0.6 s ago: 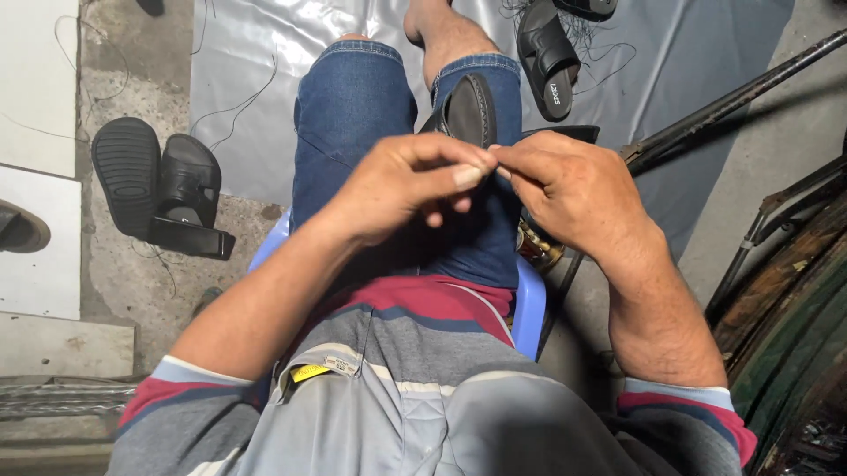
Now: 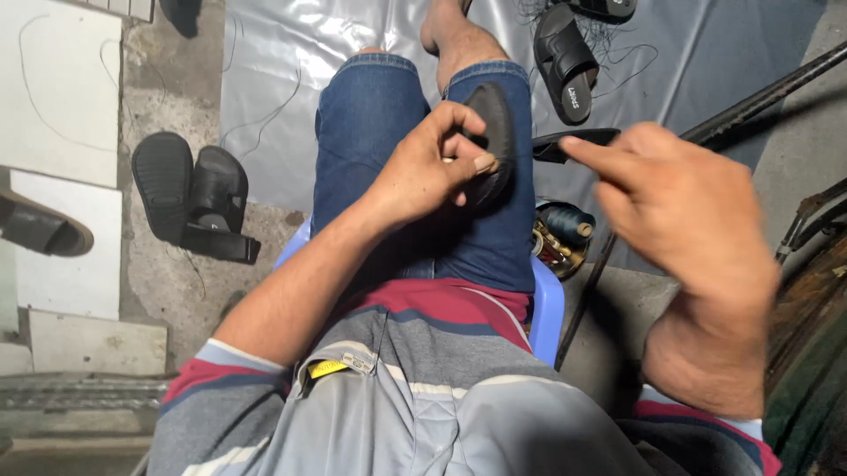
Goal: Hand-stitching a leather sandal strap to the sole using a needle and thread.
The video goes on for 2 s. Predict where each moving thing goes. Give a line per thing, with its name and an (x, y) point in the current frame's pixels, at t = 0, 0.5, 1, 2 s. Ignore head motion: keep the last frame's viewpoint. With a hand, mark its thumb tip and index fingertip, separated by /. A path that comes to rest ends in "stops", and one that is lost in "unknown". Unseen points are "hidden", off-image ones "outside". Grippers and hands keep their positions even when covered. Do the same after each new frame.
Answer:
black leather sandal with stitched edge: (484, 143) (467, 148) (466, 141) (470, 158)
black sewing thread: (529, 153) (491, 168) (458, 173) (515, 155)
left hand: (488, 158)/(479, 134) (455, 184)/(450, 140) (448, 177)/(447, 141) (475, 217)/(466, 163)
right hand: (583, 186)/(550, 148) (499, 171)/(501, 160) (472, 168)/(468, 160) (509, 171)/(503, 159)

